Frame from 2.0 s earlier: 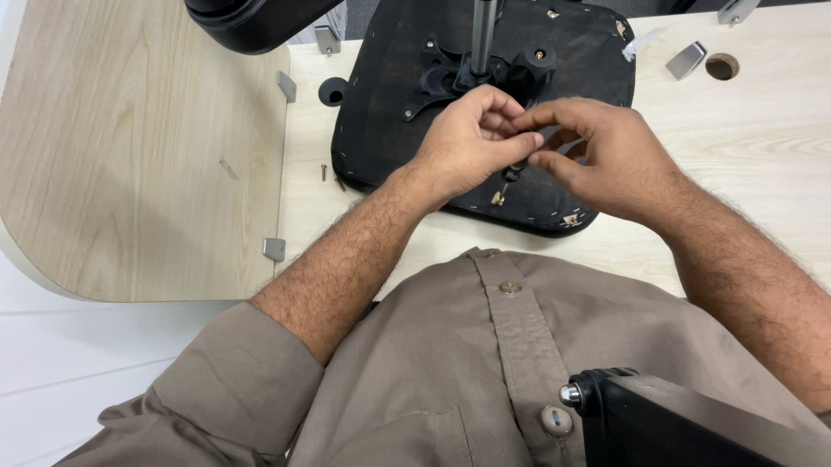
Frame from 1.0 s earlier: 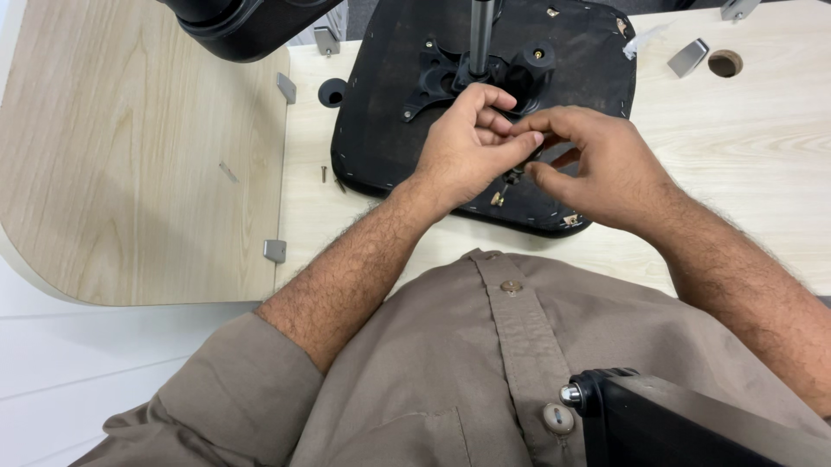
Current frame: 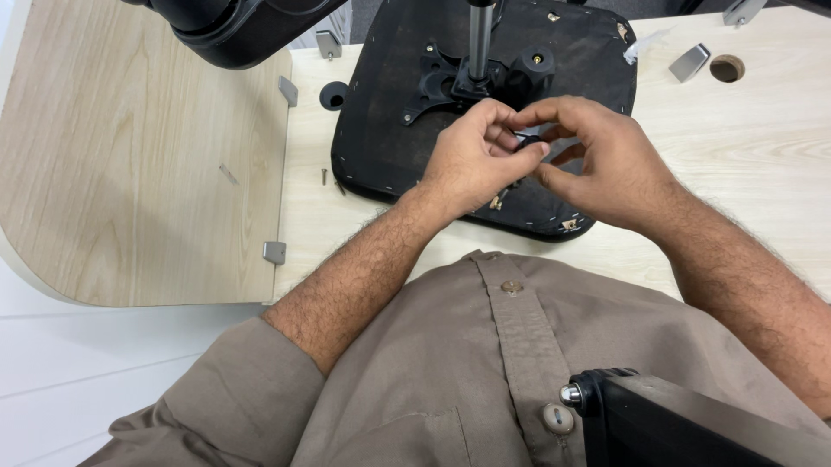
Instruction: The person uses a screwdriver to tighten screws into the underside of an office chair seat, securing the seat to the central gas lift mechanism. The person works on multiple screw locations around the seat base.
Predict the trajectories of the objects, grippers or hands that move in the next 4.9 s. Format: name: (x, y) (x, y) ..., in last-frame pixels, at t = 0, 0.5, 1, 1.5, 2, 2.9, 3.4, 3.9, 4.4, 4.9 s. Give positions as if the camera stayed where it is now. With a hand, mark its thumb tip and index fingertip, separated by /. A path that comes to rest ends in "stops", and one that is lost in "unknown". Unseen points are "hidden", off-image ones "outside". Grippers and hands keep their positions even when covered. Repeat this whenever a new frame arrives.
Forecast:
left hand: (542, 153)/(522, 130) (538, 142)/(516, 118) (536, 142)/(515, 114) (531, 139)/(508, 105) (531, 141)/(511, 112) (543, 147)/(516, 129) (539, 148)/(510, 112) (528, 147)/(508, 102) (527, 143)/(502, 100) (526, 139)/(504, 102)
right hand: (535, 167)/(527, 127) (526, 173)/(523, 125) (527, 165)/(519, 126) (527, 165)/(516, 132) (523, 165)/(514, 130) (528, 164)/(527, 129) (522, 165)/(512, 125) stops

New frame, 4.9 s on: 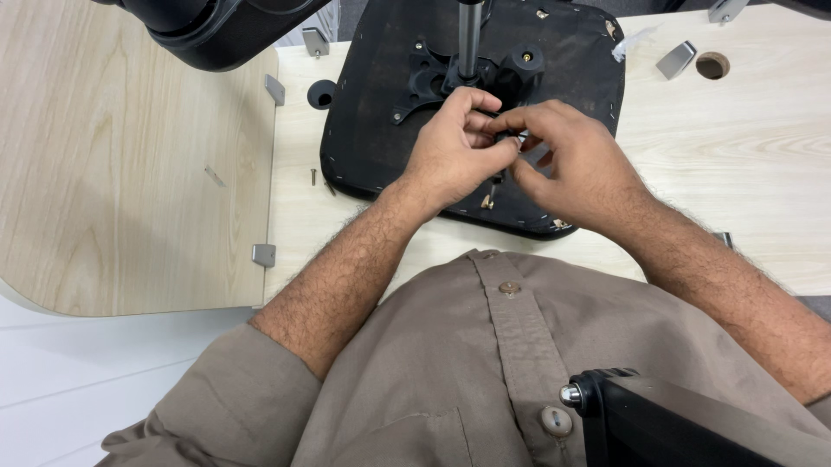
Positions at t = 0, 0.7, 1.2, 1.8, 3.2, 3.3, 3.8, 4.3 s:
left hand: (520, 142)/(498, 105) (531, 150)/(503, 127) (532, 147)/(507, 103) (532, 149)/(503, 117) (529, 141)/(506, 109) (525, 140)/(507, 104) (530, 147)/(510, 110) (534, 151)/(511, 120)
right hand: (513, 164)/(500, 130) (521, 163)/(515, 129) (524, 165)/(514, 129) (525, 164)/(530, 133) (519, 164)/(507, 124) (522, 161)/(507, 126) (520, 166)/(511, 124) (519, 170)/(523, 137)

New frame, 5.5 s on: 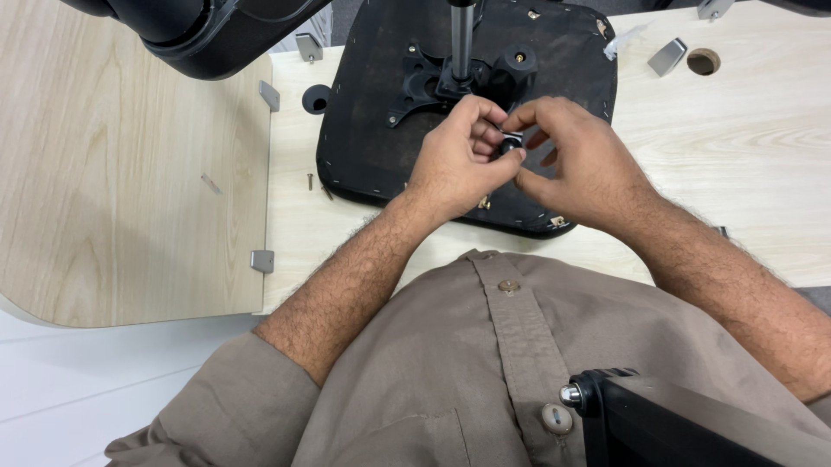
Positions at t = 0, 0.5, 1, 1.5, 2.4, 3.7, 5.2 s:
left hand: (518, 158)/(503, 121) (523, 157)/(499, 135) (519, 162)/(498, 138) (520, 162)/(502, 127) (516, 165)/(499, 132) (513, 164)/(504, 118) (518, 167)/(496, 134)
right hand: (515, 170)/(513, 131) (511, 175)/(512, 143) (510, 176)/(526, 151) (508, 181)/(513, 151) (502, 188)/(505, 148) (507, 183)/(494, 147) (507, 189)/(519, 154)

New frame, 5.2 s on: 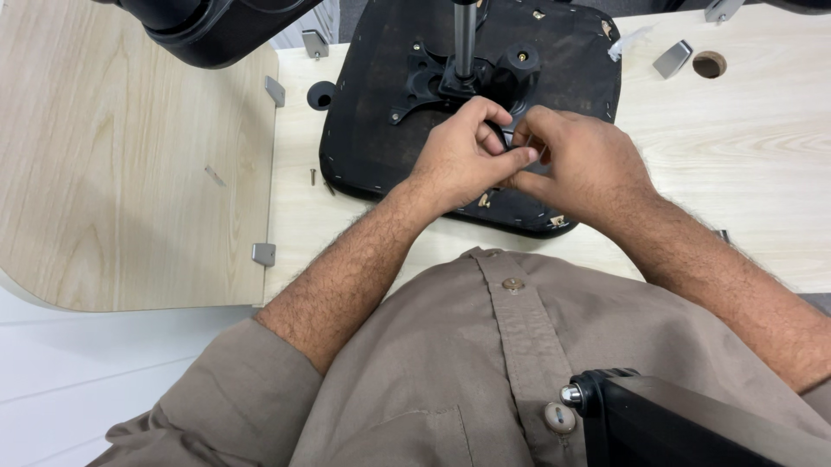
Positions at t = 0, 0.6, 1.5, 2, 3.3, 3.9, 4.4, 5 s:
left hand: (526, 158)/(504, 123) (525, 157)/(503, 123) (515, 158)/(501, 102) (524, 162)/(505, 108) (530, 156)/(512, 129) (535, 162)/(511, 138) (525, 156)/(513, 145) (520, 165)/(502, 150)
right hand: (514, 180)/(528, 145) (509, 180)/(522, 141) (514, 174)/(501, 145) (511, 179)/(498, 142) (511, 171)/(513, 143) (519, 179)/(497, 147) (512, 173)/(504, 145) (510, 175)/(505, 145)

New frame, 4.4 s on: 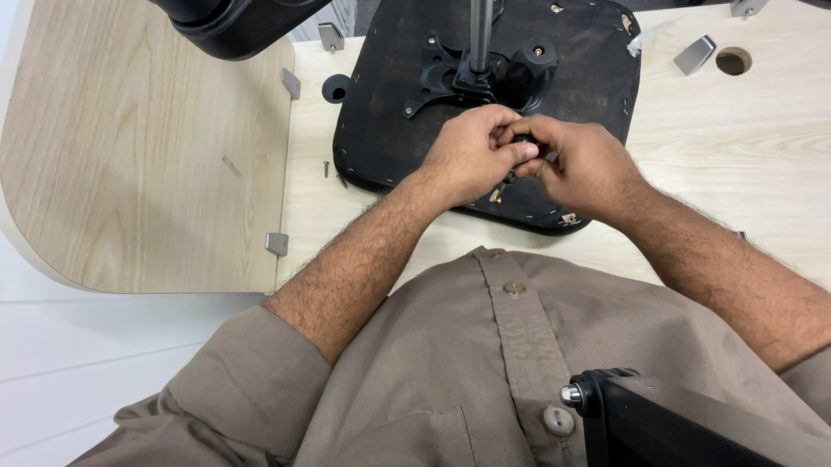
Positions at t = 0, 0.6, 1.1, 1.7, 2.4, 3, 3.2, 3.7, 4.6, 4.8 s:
black-handled screwdriver: (519, 158) (520, 158) (521, 158) (535, 139) (535, 149) (543, 198) (547, 199) (638, 149) outside outside
small metal screw: (496, 196) (493, 192) (502, 180) stops
small metal screw: (343, 180) (343, 180) (343, 180) hidden hidden (335, 191) (363, 194) (448, 179) (584, 190) (583, 195)
left hand: (533, 151)/(522, 139) (528, 160)/(510, 145) (353, 190)/(347, 191) (341, 170)/(318, 146) (332, 191)/(330, 182) (361, 189)/(353, 190) (393, 196)/(385, 192) (455, 185)/(457, 179) (550, 197)/(553, 194) (551, 200)/(555, 198)
right hand: (521, 168)/(512, 140) (518, 171)/(513, 140) (515, 175)/(517, 146) (517, 152)/(530, 116) (518, 162)/(531, 130) (538, 212)/(553, 189) (542, 214)/(556, 191) (595, 132)/(618, 143) outside/(826, 20) outside/(771, 17)

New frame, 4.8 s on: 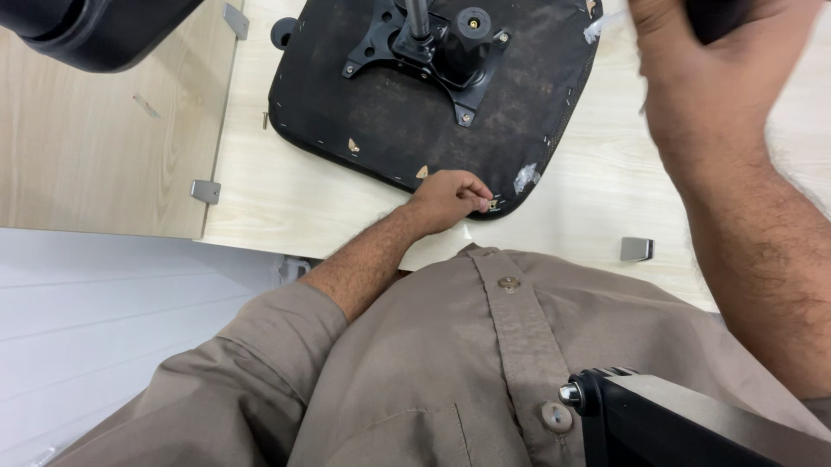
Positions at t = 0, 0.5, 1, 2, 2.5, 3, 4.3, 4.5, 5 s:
black-handled screwdriver: (714, 18) (532, 201) (509, 210) (539, 157) (522, 143) (523, 149) (519, 160) stops
small metal screw: (479, 197) (477, 204) (477, 201) (481, 203) (484, 199) (485, 197) (495, 199) stops
left hand: (482, 201)/(487, 200) (477, 204)/(481, 201) (472, 198)/(475, 195) (482, 201)/(482, 202) (484, 201)/(486, 199) (483, 201)/(487, 198) (537, 157)/(526, 138) (538, 156)/(533, 135) (539, 148)/(535, 132)
right hand: (650, 2)/(653, 31) (518, 222)/(523, 189) (509, 231)/(503, 188) (512, 160)/(523, 133) (510, 150)/(516, 112) (519, 159)/(527, 121) (499, 165)/(534, 138) (509, 180)/(516, 125) (508, 170)/(535, 141)

